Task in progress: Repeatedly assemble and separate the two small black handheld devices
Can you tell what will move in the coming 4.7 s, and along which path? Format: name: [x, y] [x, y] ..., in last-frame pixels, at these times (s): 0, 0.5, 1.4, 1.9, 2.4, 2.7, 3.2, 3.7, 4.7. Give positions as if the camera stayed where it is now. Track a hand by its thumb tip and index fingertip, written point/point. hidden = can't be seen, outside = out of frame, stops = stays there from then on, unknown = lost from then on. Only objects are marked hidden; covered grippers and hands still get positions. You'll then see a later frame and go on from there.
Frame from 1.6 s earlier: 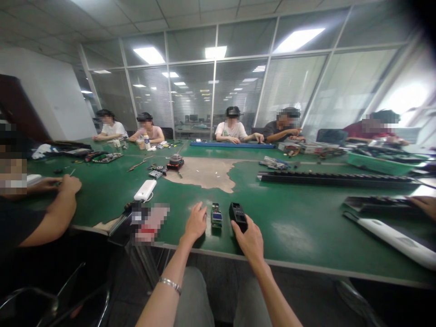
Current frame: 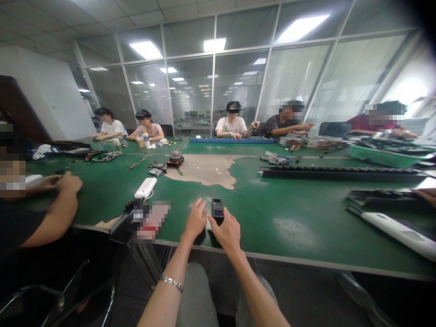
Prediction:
black handheld device casing: [217, 211] [217, 208] [241, 213] [241, 214] [241, 213] [241, 213] [239, 210] [219, 204] [218, 212]
right hand: [212, 215]/[223, 208] [214, 213]/[218, 210] [238, 217]/[244, 211] [235, 219]/[252, 208] [236, 221]/[248, 210] [238, 221]/[247, 211] [236, 214]/[242, 207] [214, 207]/[223, 202] [231, 207]/[225, 202]

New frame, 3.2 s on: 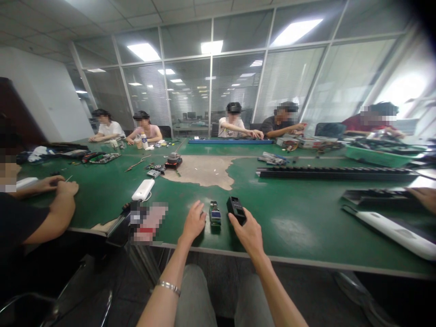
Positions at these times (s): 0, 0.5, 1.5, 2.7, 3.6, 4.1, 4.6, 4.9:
black handheld device casing: [236, 211] [216, 205] [216, 214] [214, 212] [224, 201] [235, 212] stops
right hand: [233, 215]/[239, 208] [212, 209]/[220, 203] [228, 208]/[223, 203] [209, 219]/[222, 206] [222, 205]/[226, 199] [232, 216]/[236, 209] [228, 219]/[244, 206] [228, 219]/[245, 205]

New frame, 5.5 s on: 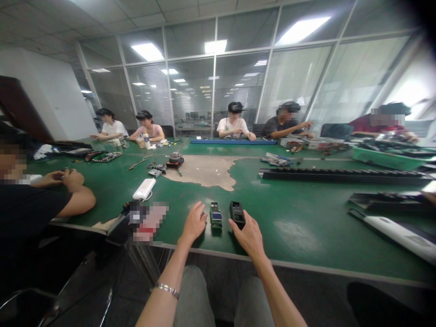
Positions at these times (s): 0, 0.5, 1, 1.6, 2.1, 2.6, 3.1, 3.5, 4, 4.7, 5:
black handheld device casing: [237, 214] [222, 207] [216, 210] [216, 214] [216, 214] [216, 214] [218, 212] [215, 212] [219, 203] [239, 214] [237, 214]
left hand: [206, 213]/[206, 205] [205, 214]/[205, 205] [205, 213]/[206, 205] [206, 214]/[206, 206] [208, 215]/[207, 208] [207, 215]/[208, 218] [209, 216]/[211, 208] stops
right hand: [232, 221]/[243, 211] [219, 212]/[226, 203] [211, 214]/[221, 205] [230, 208]/[224, 207] [233, 211]/[224, 213] [232, 210]/[223, 214] [212, 218]/[226, 204] [211, 219]/[224, 204] [215, 208]/[229, 197] [235, 218]/[250, 207] [234, 218]/[249, 207]

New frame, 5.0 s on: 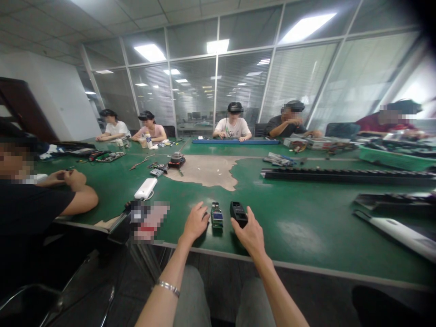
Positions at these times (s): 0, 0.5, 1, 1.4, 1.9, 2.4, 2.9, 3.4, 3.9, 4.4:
black handheld device casing: [238, 213] [238, 214] [238, 214] [238, 213] [218, 205] [217, 213] [216, 214] [217, 214] [230, 202] [237, 215]
right hand: [235, 218]/[250, 207] [231, 220]/[249, 207] [234, 222]/[244, 210] [235, 218]/[243, 208] [214, 210]/[222, 202] [211, 218]/[226, 206] [210, 222]/[226, 207] [212, 219]/[217, 213] [226, 209]/[234, 199] [233, 219]/[241, 211]

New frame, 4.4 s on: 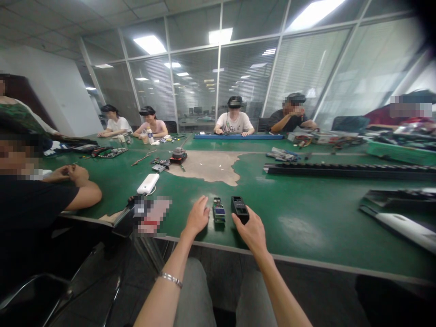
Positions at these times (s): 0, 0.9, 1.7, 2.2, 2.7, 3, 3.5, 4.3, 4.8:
black handheld device casing: [239, 210] [239, 209] [233, 202] [217, 204] [217, 209] [217, 209] [218, 209] [219, 204] [243, 205]
left hand: [209, 208]/[209, 198] [210, 208]/[209, 197] [207, 207]/[208, 198] [204, 207]/[207, 197] [204, 207]/[207, 198] [207, 207]/[209, 199] [209, 206]/[209, 199] [206, 206]/[209, 197] [213, 219]/[209, 193]
right hand: [235, 214]/[244, 206] [234, 217]/[248, 202] [230, 209]/[244, 195] [214, 209]/[227, 197] [212, 217]/[230, 201] [212, 217]/[230, 202] [212, 217]/[229, 203] [216, 211]/[223, 201] [240, 209]/[248, 201]

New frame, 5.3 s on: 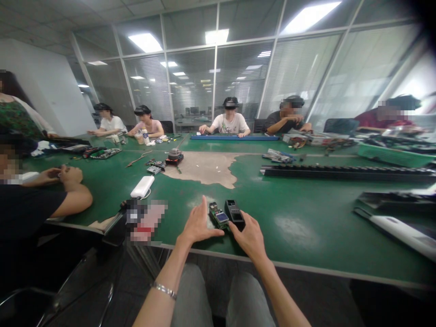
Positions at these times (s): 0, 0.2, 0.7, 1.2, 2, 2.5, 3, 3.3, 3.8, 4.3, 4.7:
black handheld device casing: [234, 213] [232, 215] [238, 214] [238, 214] [216, 205] [215, 209] [215, 208] [215, 212] [212, 210] [226, 199] [236, 210]
left hand: [222, 235]/[206, 197] [218, 231]/[203, 196] [214, 231]/[203, 196] [199, 216]/[192, 194] [199, 211]/[199, 201] [201, 211]/[201, 202] [204, 214]/[206, 204] [205, 214]/[207, 206] stops
right hand: [233, 222]/[239, 211] [229, 223]/[236, 212] [235, 222]/[247, 211] [236, 222]/[249, 212] [214, 211]/[223, 202] [214, 216]/[223, 206] [214, 214]/[221, 210] [214, 221]/[222, 209] [210, 216]/[216, 214] [223, 206]/[231, 200] [233, 215]/[241, 211]

